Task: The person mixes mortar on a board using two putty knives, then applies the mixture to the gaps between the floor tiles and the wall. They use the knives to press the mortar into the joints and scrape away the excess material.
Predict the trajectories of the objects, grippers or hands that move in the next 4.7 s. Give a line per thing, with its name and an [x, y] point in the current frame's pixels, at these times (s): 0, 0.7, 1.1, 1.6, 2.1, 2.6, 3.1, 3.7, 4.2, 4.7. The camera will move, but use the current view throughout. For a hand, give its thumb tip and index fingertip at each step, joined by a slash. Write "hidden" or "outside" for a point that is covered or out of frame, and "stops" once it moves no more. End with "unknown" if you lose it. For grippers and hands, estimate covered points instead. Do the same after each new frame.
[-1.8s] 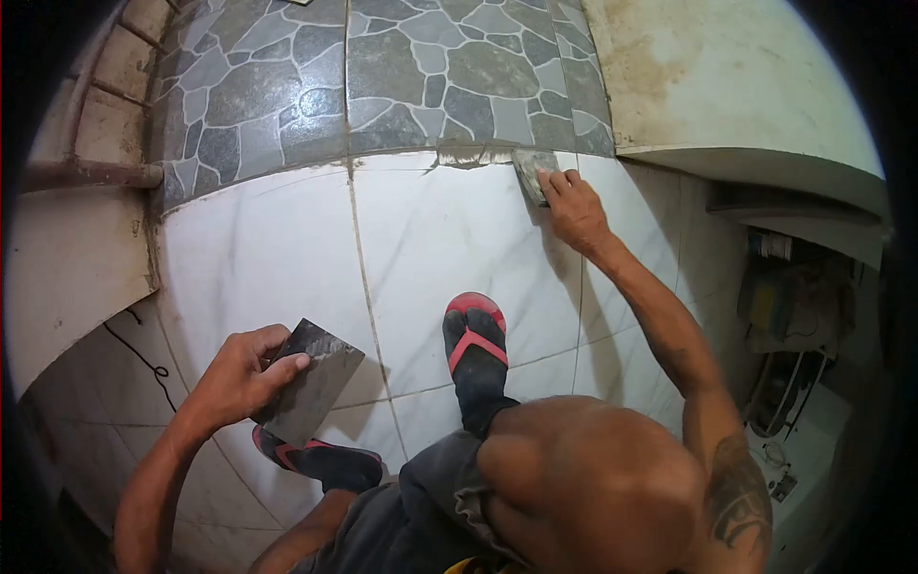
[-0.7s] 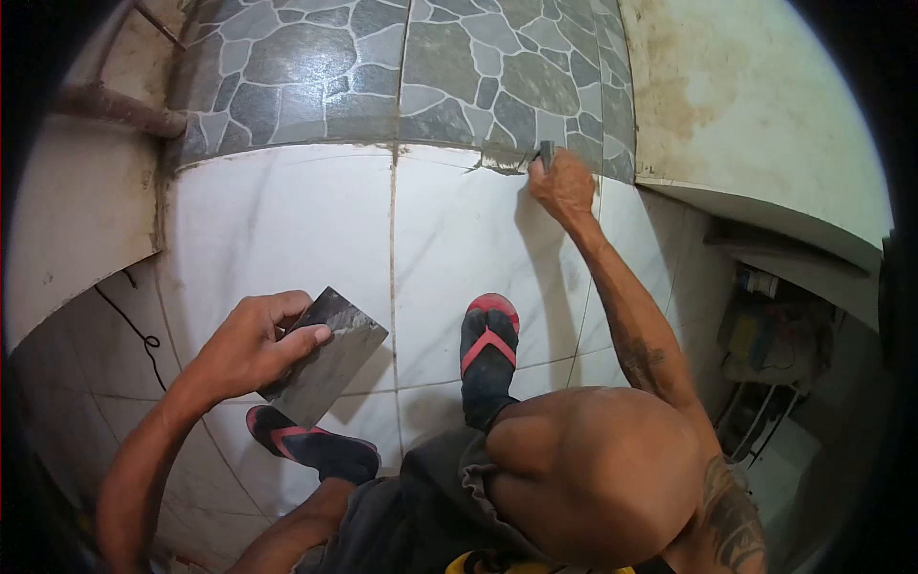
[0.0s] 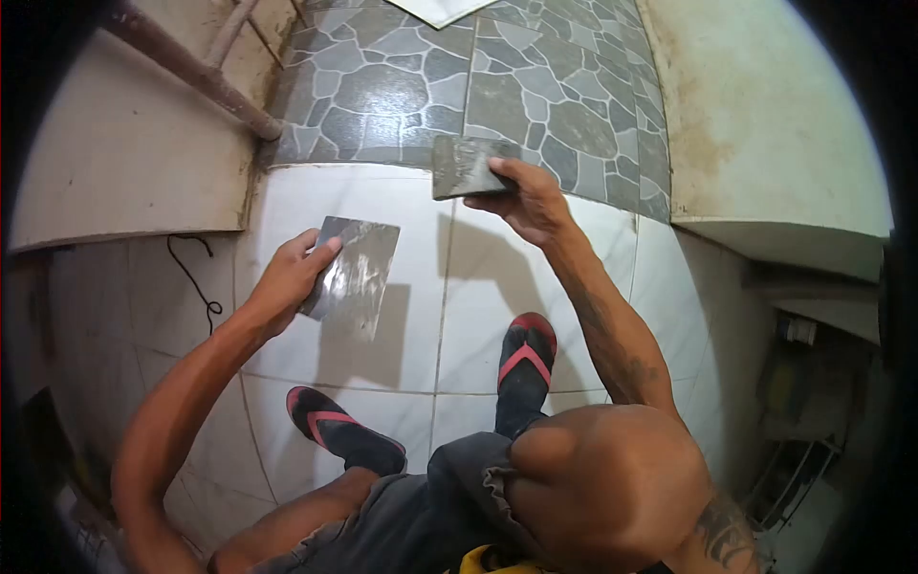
flat metal putty knife: [351, 270] [372, 214] [372, 213] [309, 187] [323, 235] [462, 11] outside [404, 4] [405, 21] [404, 21]
thick dark grout scraper: [475, 168] [418, 245] [460, 246] [557, 187] [545, 100] [632, 68] [661, 115] [564, 19] outside outside
left hand: [339, 239]/[343, 252] [352, 184]/[366, 184] [350, 183]/[360, 181] [290, 157]/[300, 154] [300, 204]/[309, 202] outside outside outside/[399, 0] [388, 8]/[383, 23] [388, 8]/[384, 23]
right hand: [495, 160]/[478, 166] [452, 271]/[426, 233] [495, 269]/[466, 241] [577, 188]/[560, 187] [566, 99]/[549, 100] [651, 74]/[632, 71] [678, 117]/[664, 123] [579, 14]/[574, 14] outside outside

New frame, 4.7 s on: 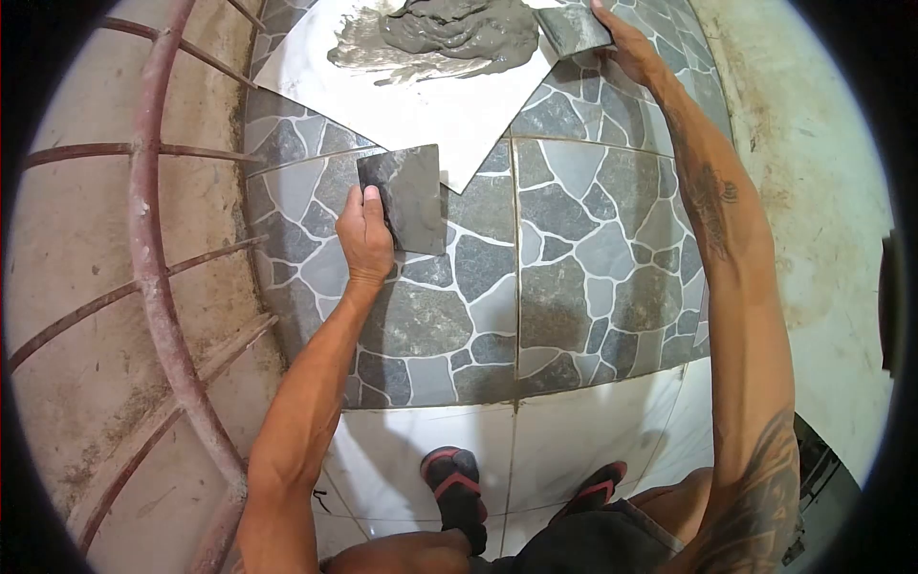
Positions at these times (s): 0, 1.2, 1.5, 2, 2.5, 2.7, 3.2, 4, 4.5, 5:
flat metal putty knife: [403, 199] [391, 197] [388, 192] [528, 230] [429, 211] [357, 158] [370, 96] [406, 55] [451, 52] [473, 57]
thick dark grout scraper: [572, 29] [588, 87] [617, 137] [636, 246] [622, 291] [632, 301] [636, 341] [637, 333] [597, 189] [553, 220]
left hand: [370, 187]/[374, 206] [356, 187]/[371, 197] [351, 194]/[370, 197] [500, 214]/[522, 219] [392, 206]/[402, 201] [342, 166]/[340, 154] [355, 101]/[351, 96] [392, 63]/[389, 58] [417, 63]/[427, 57] [429, 92]/[424, 67]
right hand: [601, 30]/[590, 20] [606, 57]/[583, 71] [657, 111]/[614, 112] [698, 201]/[630, 192] [663, 254]/[626, 259] [672, 266]/[636, 272] [675, 304]/[639, 307] [681, 307]/[646, 307] [623, 211]/[597, 193] [587, 227]/[563, 217]

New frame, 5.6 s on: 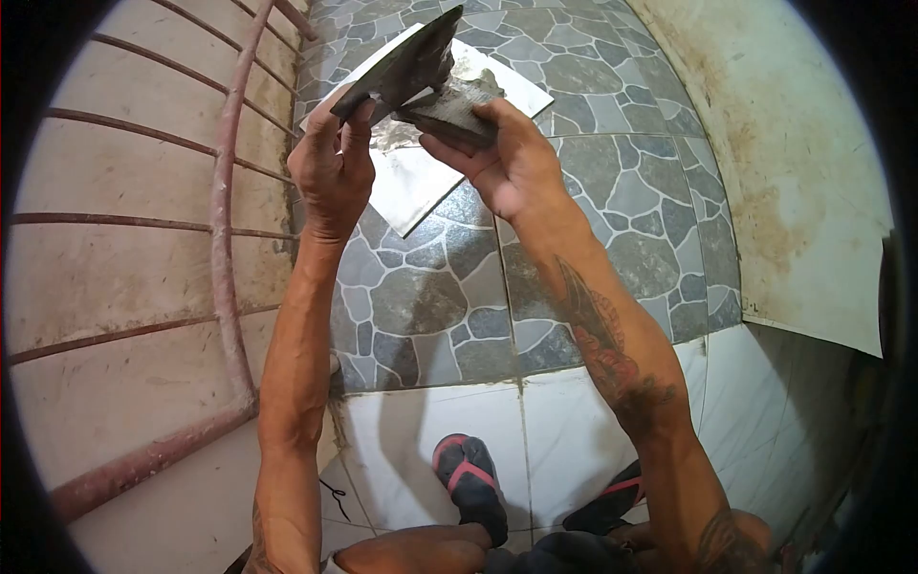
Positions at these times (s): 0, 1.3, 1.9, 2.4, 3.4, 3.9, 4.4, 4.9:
flat metal putty knife: [402, 65] [441, 93] [428, 108] [391, 150] [424, 144] [464, 158] [513, 199] [548, 251]
thick dark grout scraper: [452, 113] [476, 115] [470, 125] [474, 94] [502, 142] [574, 157] [676, 211] [650, 212]
left hand: [366, 106]/[356, 101] [402, 132]/[412, 103] [393, 148]/[399, 121] [375, 176]/[372, 158] [401, 138]/[410, 126] [433, 158]/[444, 138] [487, 188]/[503, 163] [525, 226]/[539, 221]
right hand: [483, 102]/[464, 107] [509, 106]/[485, 103] [500, 120]/[479, 122] [512, 87]/[487, 84] [560, 184]/[515, 137] [627, 186]/[591, 154] [740, 200]/[696, 181] [719, 196]/[700, 198]

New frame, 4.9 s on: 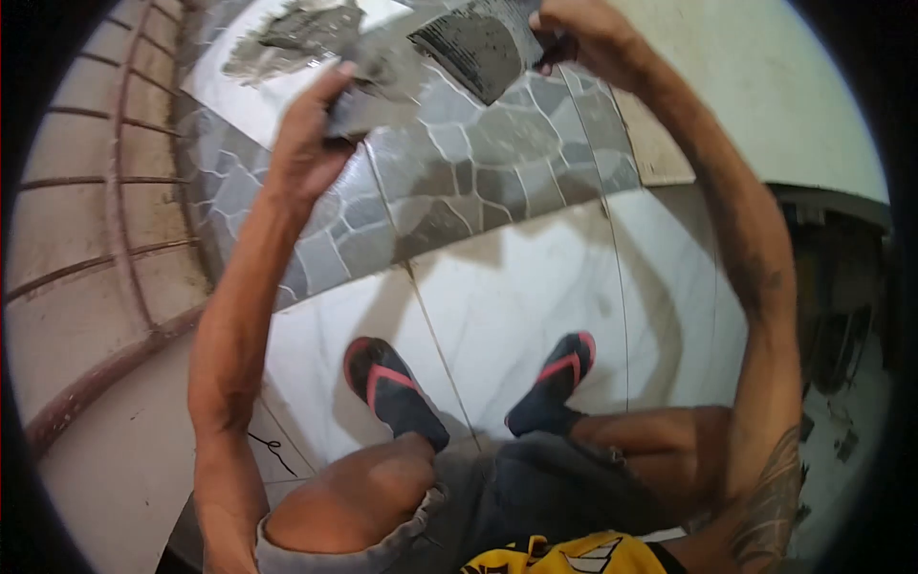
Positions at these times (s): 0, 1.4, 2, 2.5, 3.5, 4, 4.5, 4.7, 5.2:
flat metal putty knife: [376, 86] [260, 262] [280, 345] [319, 317] [277, 316] [265, 365] [277, 383] [268, 381] [267, 377]
thick dark grout scraper: [480, 46] [450, 205] [354, 302] [380, 258] [344, 330] [408, 264] [379, 291] [369, 277] [359, 302]
left hand: [346, 65]/[365, 66] [237, 261]/[250, 240] [252, 351]/[258, 317] [268, 307]/[290, 288] [231, 320]/[254, 298] [232, 370]/[244, 347] [245, 388]/[254, 367] [239, 389]/[251, 367] [236, 386]/[247, 366]
right hand: [546, 16]/[533, 28] [509, 212]/[469, 191] [437, 262]/[365, 296] [454, 233]/[399, 247] [401, 296]/[349, 328] [420, 281]/[424, 256] [393, 318]/[387, 306] [387, 309]/[381, 296] [375, 323]/[373, 313]

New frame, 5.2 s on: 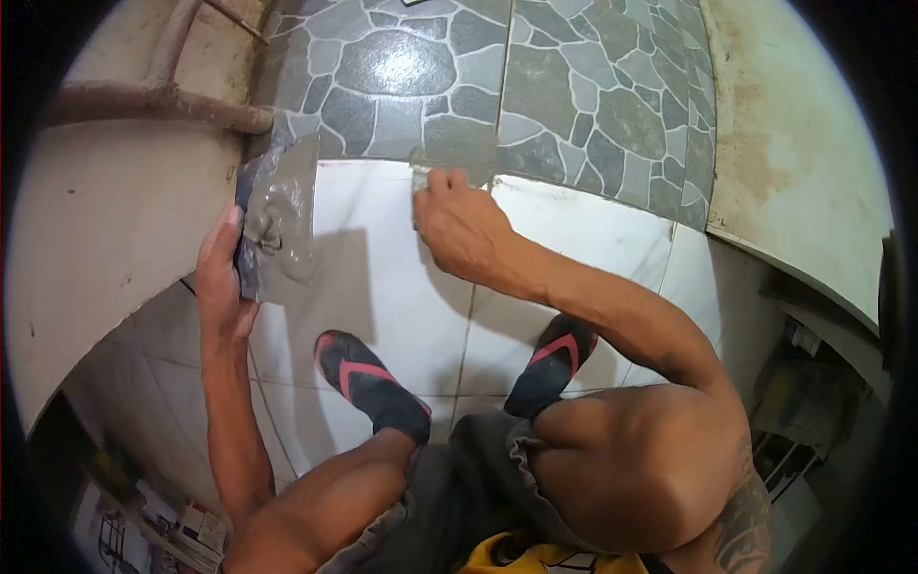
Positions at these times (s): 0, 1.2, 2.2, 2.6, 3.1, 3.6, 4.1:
flat metal putty knife: [278, 218] [332, 107] [337, 121] [383, 132] [454, 107] [400, 72] [196, 142]
thick dark grout scraper: [432, 185] [484, 194] [563, 196] [634, 168] [592, 136] [540, 150] [276, 157]
left hand: [230, 212]/[258, 194] [262, 45]/[310, 41] [273, 79]/[318, 64] [326, 105]/[363, 103] [390, 79]/[428, 74] [321, 48]/[370, 42] [97, 133]/[142, 93]
right hand: [439, 218]/[441, 205] [511, 222]/[508, 211] [582, 212]/[571, 208] [658, 203]/[638, 159] [595, 189]/[640, 122] [580, 190]/[556, 150] [311, 163]/[297, 162]

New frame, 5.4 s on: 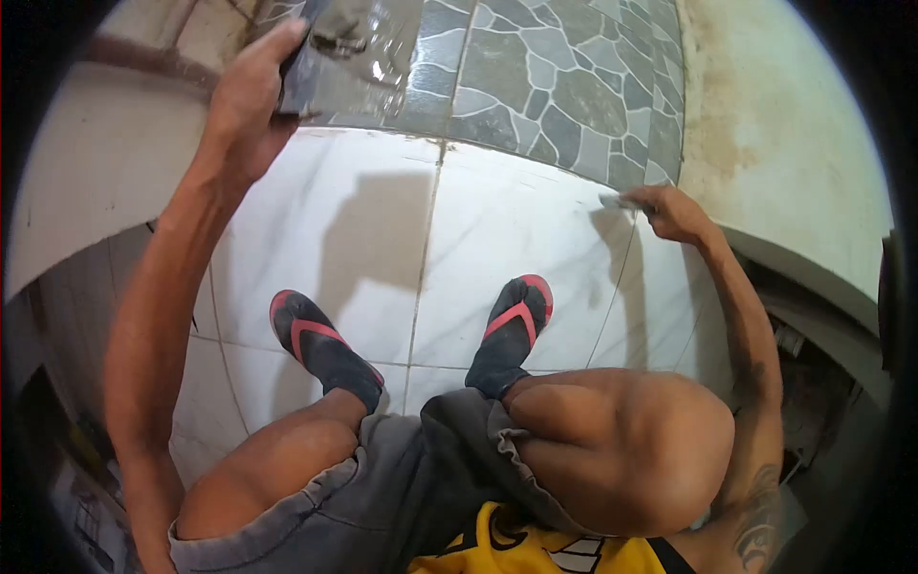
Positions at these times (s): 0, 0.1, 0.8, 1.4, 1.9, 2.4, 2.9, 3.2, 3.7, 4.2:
flat metal putty knife: [351, 55] [369, 76] [421, 59] [422, 46] [369, 21] [355, 23] [322, 16] [269, 29] [387, 52] [446, 51]
thick dark grout scraper: [621, 202] [630, 192] [518, 100] [522, 111] [360, 149] [562, 192] [517, 170] [487, 157] [535, 57] [511, 75]
left hand: [296, 30]/[329, 31] [327, 40]/[359, 44] [369, 32]/[405, 29] [363, 22]/[404, 20] [307, 1]/outside [297, 5]/outside [248, 7]/outside [218, 24]/[248, 12] [332, 36]/[369, 32] [387, 20]/[421, 21]
right hand: [650, 220]/[628, 201] [643, 220]/[629, 186] [529, 154]/[535, 76] [548, 159]/[536, 99] [372, 169]/[378, 164] [585, 208]/[571, 198] [339, 155]/[341, 152] [503, 166]/[495, 163] [551, 102]/[564, 47] [534, 135]/[534, 67]

